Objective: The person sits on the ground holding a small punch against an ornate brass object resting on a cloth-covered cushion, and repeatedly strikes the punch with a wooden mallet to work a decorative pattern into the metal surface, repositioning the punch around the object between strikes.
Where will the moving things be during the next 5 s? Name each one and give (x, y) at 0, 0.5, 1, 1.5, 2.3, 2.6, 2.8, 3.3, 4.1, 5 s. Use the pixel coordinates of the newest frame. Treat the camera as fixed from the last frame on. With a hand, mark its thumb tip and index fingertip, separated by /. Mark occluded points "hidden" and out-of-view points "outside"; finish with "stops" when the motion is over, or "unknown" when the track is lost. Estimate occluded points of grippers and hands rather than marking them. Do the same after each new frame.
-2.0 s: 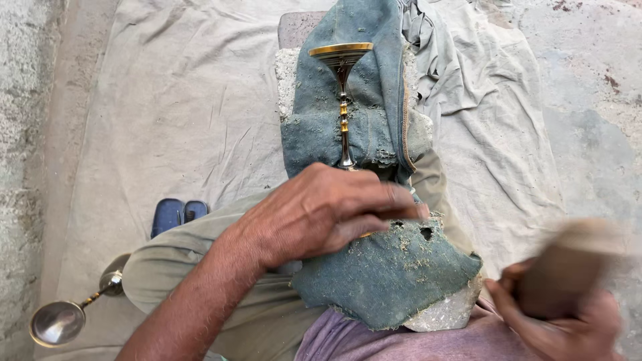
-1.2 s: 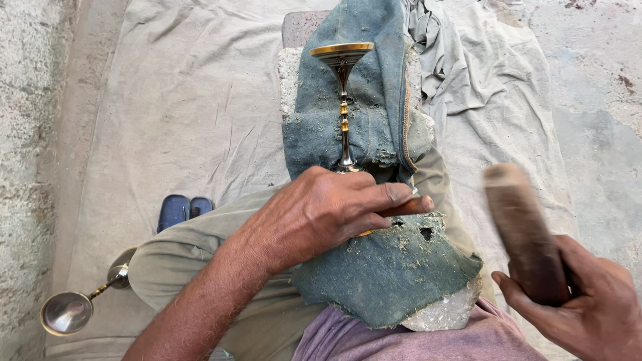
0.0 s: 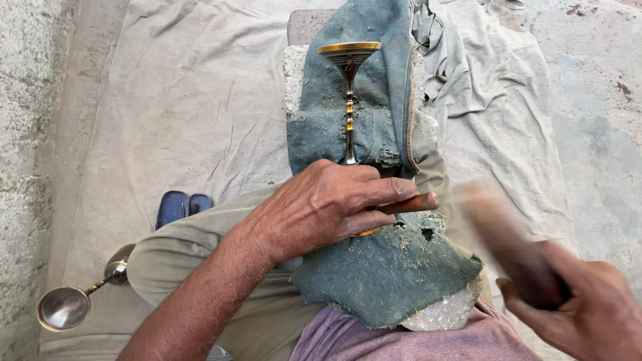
dark wooden mallet stick: (516, 256) (607, 259) (505, 247) (510, 248) (503, 250) (560, 245) (581, 253) (544, 224) (494, 209) (517, 178)
left hand: (394, 226)/(420, 184) (390, 231)/(422, 193) (391, 226)/(411, 185) (391, 227)/(416, 188) (387, 228)/(413, 191) (388, 229)/(416, 195) (390, 227)/(417, 195) (394, 223)/(403, 185) (403, 223)/(416, 187) (403, 217)/(409, 177)
right hand: (502, 285)/(522, 264) (513, 281)/(536, 253) (509, 283)/(534, 260) (505, 285)/(516, 250) (493, 281)/(515, 257) (496, 281)/(522, 263) (497, 281)/(521, 262) (511, 272)/(519, 234) (505, 229)/(507, 201) (514, 210)/(513, 181)

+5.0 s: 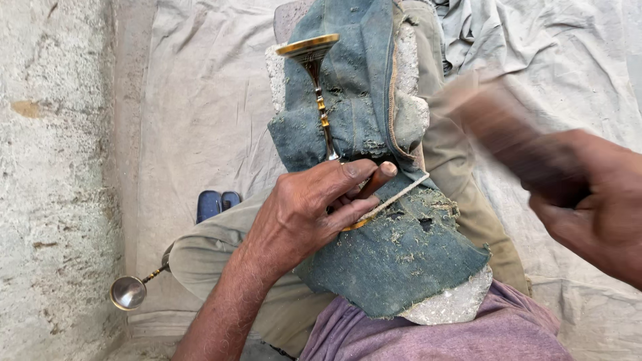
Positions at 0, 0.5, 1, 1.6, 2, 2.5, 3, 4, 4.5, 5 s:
dark wooden mallet stick: (522, 150) (496, 172) (544, 158) (560, 159) (592, 150) (516, 139) (473, 154) (499, 132) (479, 159) (530, 117)
small brown punch: (372, 185) (375, 186) (377, 187) (377, 188) (379, 190) (361, 174) (369, 177) (372, 176) stops
left hand: (373, 207)/(375, 165) (373, 205)/(380, 167) (376, 207)/(386, 171) (372, 210)/(383, 171) (370, 212)/(381, 173) (374, 196)/(361, 156) (378, 197)/(368, 160) (377, 194)/(374, 155) stops
right hand: (519, 187)/(517, 154) (524, 192)/(523, 161) (520, 196)/(526, 163) (524, 201)/(526, 167) (522, 195)/(529, 165) (526, 180)/(529, 150) (528, 172)/(523, 132) (516, 175)/(515, 140) (512, 175)/(512, 152) (514, 175)/(515, 143)

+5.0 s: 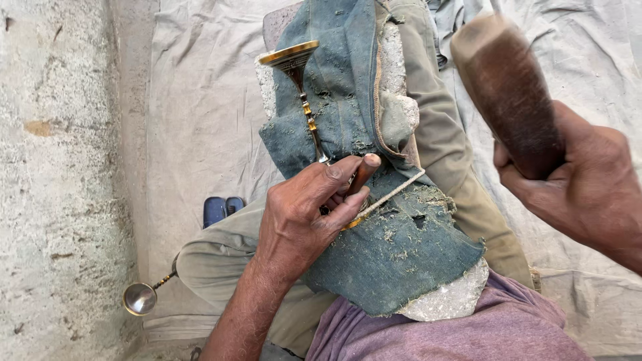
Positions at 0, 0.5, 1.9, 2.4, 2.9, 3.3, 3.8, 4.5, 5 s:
dark wooden mallet stick: (516, 108) (583, 103) (466, 114) (470, 106) (457, 105) (450, 119) (472, 88) (498, 83) (481, 136)
small brown punch: (361, 178) (357, 178) (353, 169) (347, 166) (352, 165) (355, 164) stops
left hand: (363, 196)/(361, 158) (366, 194)/(357, 159) (363, 183)/(346, 153) (361, 184)/(344, 152) (362, 182)/(346, 150) (363, 181)/(351, 149) stops
right hand: (503, 167)/(502, 135) (506, 175)/(517, 155) (513, 155)/(512, 123) (511, 137)/(509, 99) (501, 142)/(493, 104) (505, 138)/(497, 102) (503, 143)/(491, 108) (498, 143)/(493, 119) (514, 145)/(502, 126)

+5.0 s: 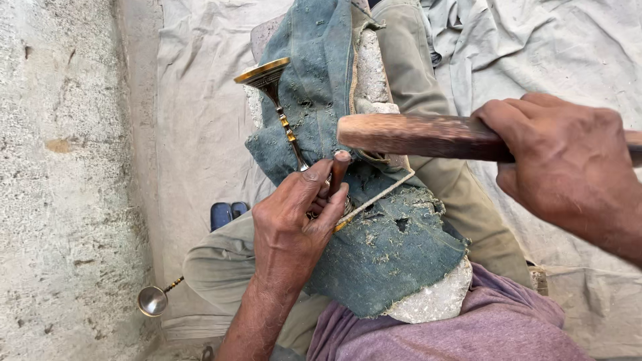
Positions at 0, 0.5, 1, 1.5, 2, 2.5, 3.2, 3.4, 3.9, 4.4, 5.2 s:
dark wooden mallet stick: (466, 138) (459, 93) (554, 83) (461, 79) (448, 130) (442, 156) (476, 91) (463, 102) (456, 102) (444, 111) (479, 103)
small brown punch: (337, 174) (316, 177) (317, 178) (334, 182) (347, 175) (349, 173) (306, 185) (318, 170) (320, 164) (323, 165) (331, 171)
left hand: (343, 190)/(332, 157) (334, 193)/(311, 163) (333, 191)/(313, 166) (345, 198)/(328, 164) (351, 194)/(341, 166) (349, 193)/(342, 159) (323, 194)/(304, 167) (330, 187)/(312, 147) (333, 187)/(313, 147) (334, 187)/(319, 148) (339, 193)/(331, 152)
right hand: (500, 147)/(486, 128) (476, 144)/(479, 108) (466, 121)/(477, 76) (489, 133)/(486, 96) (490, 159)/(483, 133) (493, 179)/(484, 161) (471, 186)/(480, 141) (476, 187)/(479, 104) (477, 154)/(467, 81) (470, 159)/(457, 93) (485, 164)/(479, 106)

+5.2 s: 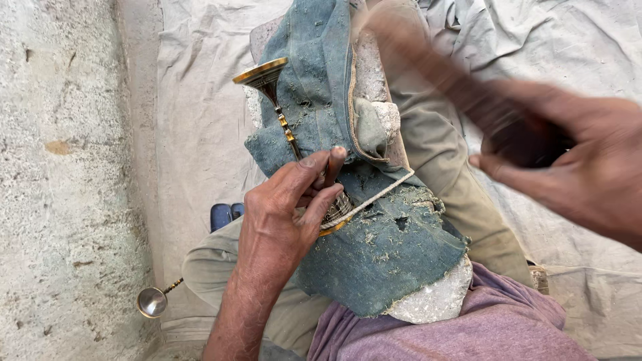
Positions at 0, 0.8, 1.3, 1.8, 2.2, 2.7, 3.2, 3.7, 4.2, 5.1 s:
dark wooden mallet stick: (480, 100) (337, 199) (336, 216) (394, 169) (492, 88) (399, 119) (422, 118) (484, 45) (391, 99) (338, 72)
small brown punch: (332, 170) (276, 213) (289, 183) (267, 194) (295, 185) (302, 182) (312, 179) (317, 172) (281, 182) (293, 174)
engraved brass goblet: (297, 152) (292, 155) (286, 162) (272, 151) stops
left hand: (341, 192)/(332, 151) (292, 211)/(283, 193) (296, 203)/(285, 166) (287, 205)/(272, 181) (315, 200)/(289, 165) (323, 197)/(295, 166) (326, 196)/(302, 161) (331, 193)/(309, 160) (310, 188)/(286, 174) (318, 186)/(288, 164)
right hand: (487, 162)/(480, 104) (382, 231)/(351, 198) (387, 241)/(351, 197) (409, 215)/(408, 179) (451, 191)/(442, 112) (472, 131)/(437, 87) (481, 108)/(445, 74) (514, 130)/(475, 100) (472, 120)/(443, 71) (457, 76)/(413, 39)

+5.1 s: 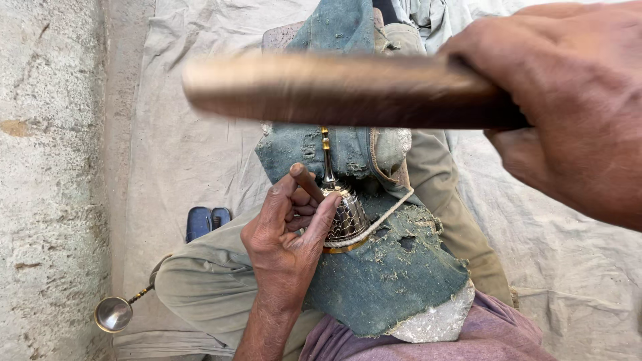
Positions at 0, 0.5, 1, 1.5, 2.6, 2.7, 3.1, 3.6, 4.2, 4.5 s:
dark wooden mallet stick: (376, 90) (394, 104) (408, 124) (431, 55) (487, 61) (425, 135) (438, 79) (569, 115) (485, 123) (476, 181)
small brown punch: (310, 186) (310, 183) (310, 183) (313, 182) (314, 189) (322, 192) (328, 180) (332, 169) (332, 194) (232, 232)
left hand: (335, 200)/(306, 175) (334, 199)/(309, 170) (335, 199)/(311, 167) (334, 198)/(310, 164) (337, 198)/(310, 173) (340, 201)/(315, 172) (343, 201)/(321, 163) (346, 200)/(329, 151) (343, 211)/(331, 173) (253, 242)/(235, 225)
right hand: (494, 110)/(459, 71) (494, 115)/(460, 88) (483, 116)/(457, 87) (485, 117)/(455, 82) (481, 116)/(472, 86) (494, 125)/(481, 92) (511, 136)/(473, 109) (501, 132)/(519, 51) (495, 192)/(492, 121) (454, 211)/(459, 186)

